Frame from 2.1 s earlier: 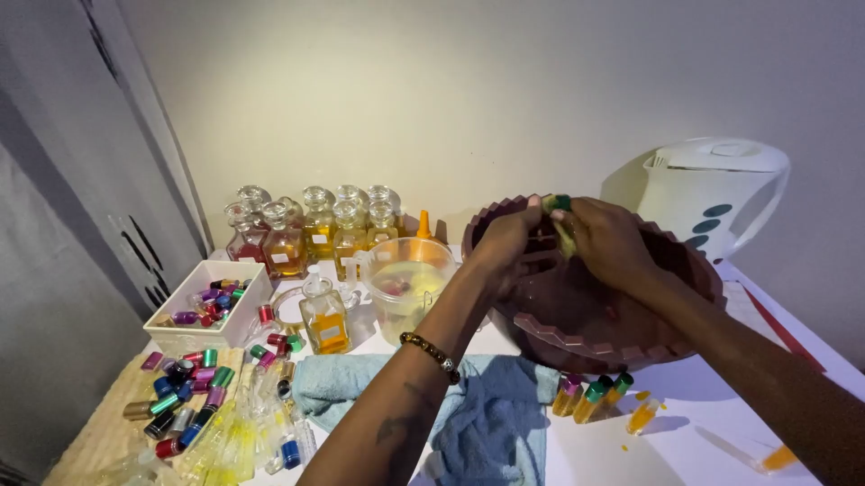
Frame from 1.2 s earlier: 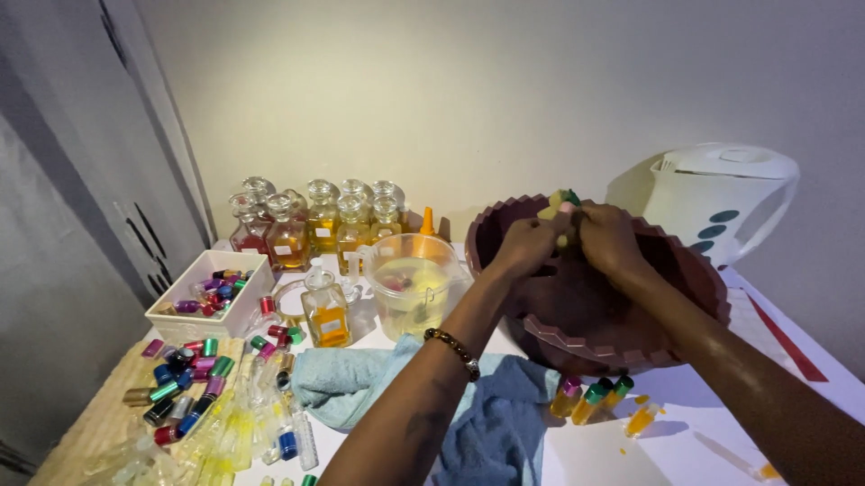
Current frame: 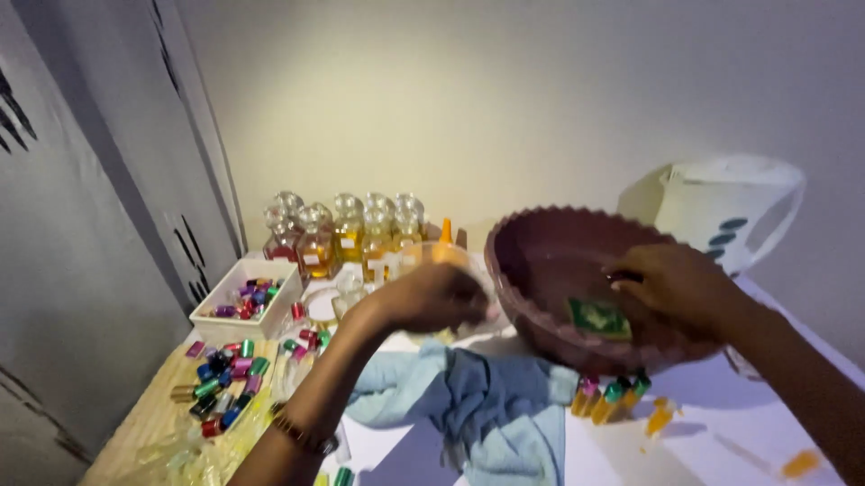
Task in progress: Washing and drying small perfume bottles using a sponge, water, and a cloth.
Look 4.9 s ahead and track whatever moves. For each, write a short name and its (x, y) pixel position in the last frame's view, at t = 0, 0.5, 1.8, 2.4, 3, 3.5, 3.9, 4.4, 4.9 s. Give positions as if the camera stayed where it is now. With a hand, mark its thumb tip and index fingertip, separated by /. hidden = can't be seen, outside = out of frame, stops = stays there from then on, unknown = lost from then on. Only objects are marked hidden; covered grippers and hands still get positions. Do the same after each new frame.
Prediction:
purple metallic bottle cap: hidden hidden (453, 366) (444, 358) (421, 340) (425, 349) (432, 370) (419, 373) (428, 377)
light blue cloth: (476, 400) (480, 419) (451, 406) (462, 409) (462, 404) (457, 407) (468, 418) (459, 404) (461, 412)
left hand: (485, 304)/(476, 325) (428, 356)/(421, 346) (432, 364)/(428, 373) (440, 362)/(448, 349) (417, 342)/(418, 312) (421, 341)/(426, 346) (448, 375)/(447, 367) (444, 371)/(441, 386) (436, 362)/(440, 382)
right hand: (618, 287)/(607, 274) (476, 387)/(474, 372) (448, 374)/(444, 362) (443, 387)/(439, 345) (464, 372)/(476, 360) (456, 379)/(422, 363) (453, 385)/(455, 375) (439, 394)/(441, 370) (451, 377)/(446, 370)

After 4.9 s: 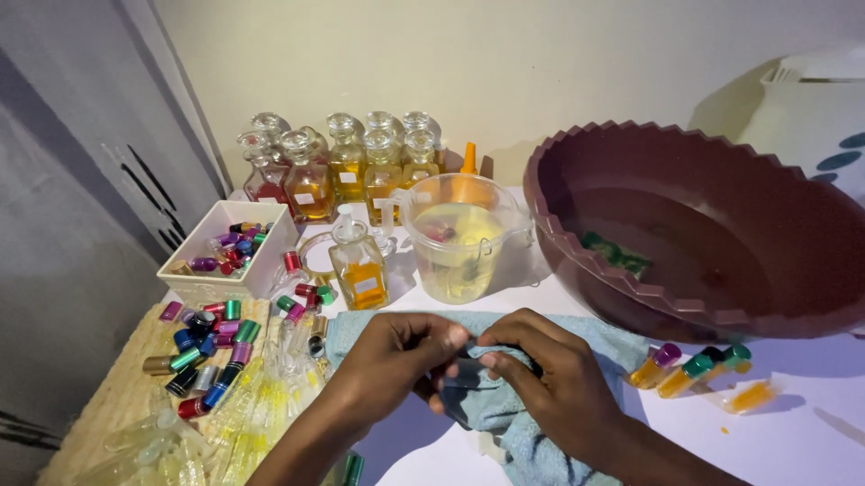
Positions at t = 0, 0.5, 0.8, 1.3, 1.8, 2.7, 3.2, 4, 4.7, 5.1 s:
purple metallic bottle cap: (456, 352) (468, 357) (466, 352) (461, 344) (457, 336) (455, 360) (458, 361) (463, 363) (442, 342) (459, 357)
light blue cloth: (500, 398) (496, 403) (499, 405) (500, 406) (505, 393) (490, 403) (493, 402) (487, 402) (479, 407) (480, 401)
left hand: (466, 333)/(471, 358) (472, 326)/(480, 337) (476, 325)/(481, 346) (469, 321)/(452, 376) (474, 342)/(449, 345) (455, 318)/(432, 379) (471, 327)/(432, 383) (459, 321)/(449, 385) (449, 306)/(436, 362) (454, 313)/(449, 384)
right hand: (486, 355)/(479, 344) (481, 361)/(481, 354) (471, 375)/(487, 360) (471, 363)/(485, 358) (480, 344)/(478, 335) (464, 375)/(469, 378) (470, 373)/(497, 375) (464, 370)/(474, 364) (451, 384)/(452, 342) (473, 370)/(467, 358)

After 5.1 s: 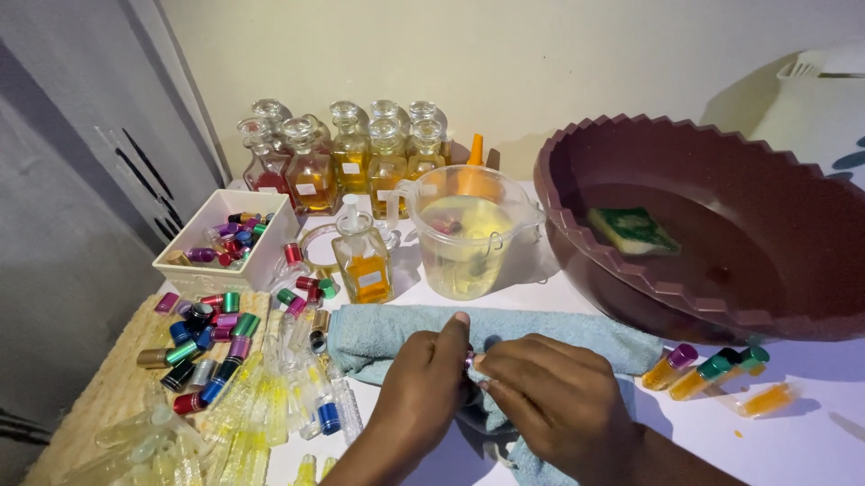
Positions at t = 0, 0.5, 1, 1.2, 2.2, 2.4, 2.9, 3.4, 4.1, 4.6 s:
purple metallic bottle cap: (469, 360) (462, 356) (455, 352) (467, 358) hidden hidden (467, 336) (470, 340) (474, 347) hidden
light blue cloth: (495, 408) (507, 401) (492, 398) (496, 400) (495, 395) (497, 400) (508, 389) (514, 385) (519, 391) (487, 384)
left hand: (464, 314)/(459, 388) (457, 310)/(454, 387) (454, 310)/(440, 364) (455, 312)/(445, 372) (469, 310)/(449, 370) (462, 307)/(455, 366) (466, 293)/(455, 346) (488, 330)/(465, 356) (504, 351)/(512, 361) (473, 379)/(497, 382)
right hand: (487, 375)/(481, 363) (480, 364)/(483, 349) (469, 368)/(472, 349) (481, 365)/(478, 358) (483, 359)/(481, 360) (477, 360)/(477, 355) (477, 346)/(485, 330) (487, 334)/(483, 331) (507, 346)/(532, 344) (499, 369)/(498, 359)

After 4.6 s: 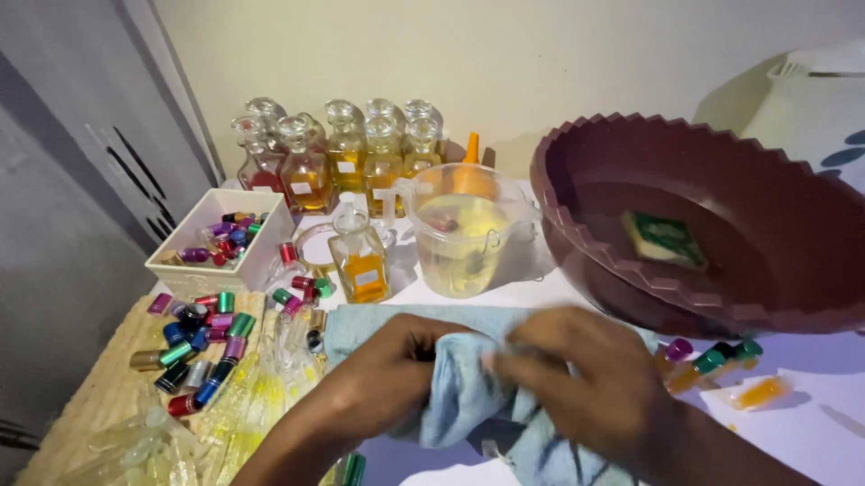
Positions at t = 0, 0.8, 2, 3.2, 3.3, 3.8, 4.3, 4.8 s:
left hand: (472, 380)/(496, 382) (481, 357)/(503, 339) (487, 369)/(488, 342) (471, 383)/(470, 381) (476, 386)/(455, 386) (483, 375)/(480, 376) (485, 363)/(501, 348) (482, 356)/(491, 335)
right hand: (499, 369)/(497, 359) (505, 353)/(504, 367) (531, 358)/(507, 350) (509, 364)/(473, 348) (506, 361)/(473, 351) (500, 352)/(497, 363) (519, 349)/(495, 352) (523, 353)/(495, 336)

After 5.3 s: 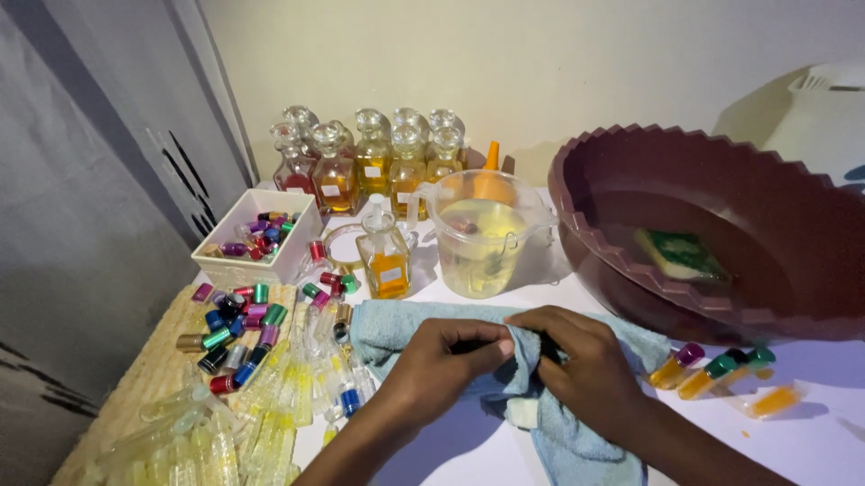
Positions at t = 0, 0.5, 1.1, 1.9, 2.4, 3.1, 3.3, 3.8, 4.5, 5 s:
purple metallic bottle cap: hidden (510, 345) (511, 350) (513, 358) (459, 472) hidden hidden hidden (495, 334) (474, 338)
light blue cloth: (520, 371) (512, 374) (514, 377) (522, 382) (518, 368) (498, 365) (502, 364) (514, 367) (527, 376) (518, 375)
left hand: (512, 346)/(521, 350) (510, 359)/(499, 342) (501, 346)/(494, 332) (505, 349)/(498, 337) (499, 373)/(464, 380) outside outside outside (506, 349)/(502, 347) (495, 353)/(463, 350)
right hand: (539, 351)/(513, 323) (516, 350)/(522, 347) (542, 364)/(500, 329) (531, 360)/(507, 340) (552, 370)/(503, 324) (539, 362)/(501, 332) (537, 361)/(500, 333) (554, 369)/(503, 317) (547, 344)/(547, 340) (528, 354)/(510, 331)

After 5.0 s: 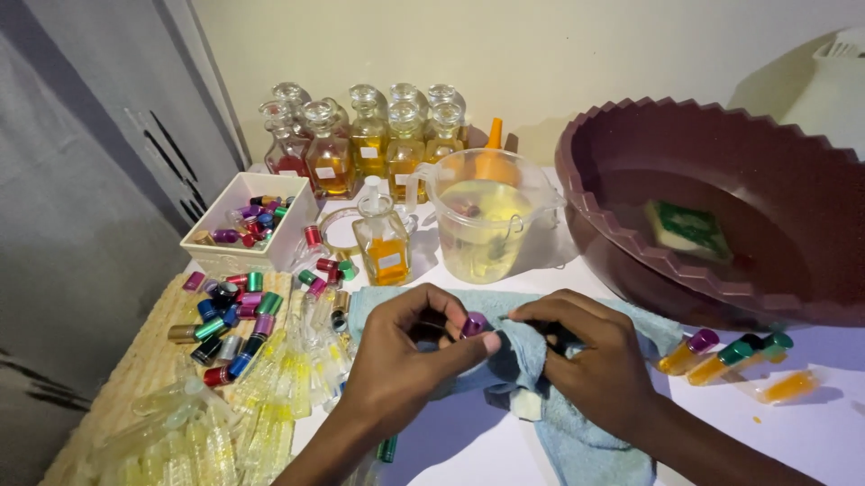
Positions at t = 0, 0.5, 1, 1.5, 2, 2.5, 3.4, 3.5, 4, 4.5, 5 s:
purple metallic bottle cap: (474, 325) (473, 320) (453, 310) (457, 313) (462, 309) (478, 315) (488, 347) (491, 346) (484, 339) (482, 347) (487, 335)
light blue cloth: (520, 362) (520, 359) (500, 361) (508, 370) (508, 366) (507, 371) (531, 389) (532, 388) (519, 377) (517, 378) (522, 366)
left hand: (496, 340)/(463, 337) (477, 331)/(484, 327) (443, 296)/(473, 307) (446, 304)/(478, 319) (450, 304)/(474, 312) (468, 315)/(487, 331) (500, 360)/(495, 354) (505, 357)/(498, 353) (476, 322)/(458, 376) (477, 322)/(460, 375) (479, 317)/(471, 366)
right hand: (531, 340)/(512, 317) (541, 353)/(533, 338) (519, 365)/(501, 333) (506, 378)/(549, 381) (511, 335)/(489, 338) (501, 339)/(492, 320) (502, 354)/(517, 343) (505, 353)/(515, 343) (498, 356)/(494, 347) (504, 350)/(498, 347) (504, 342)/(493, 333)

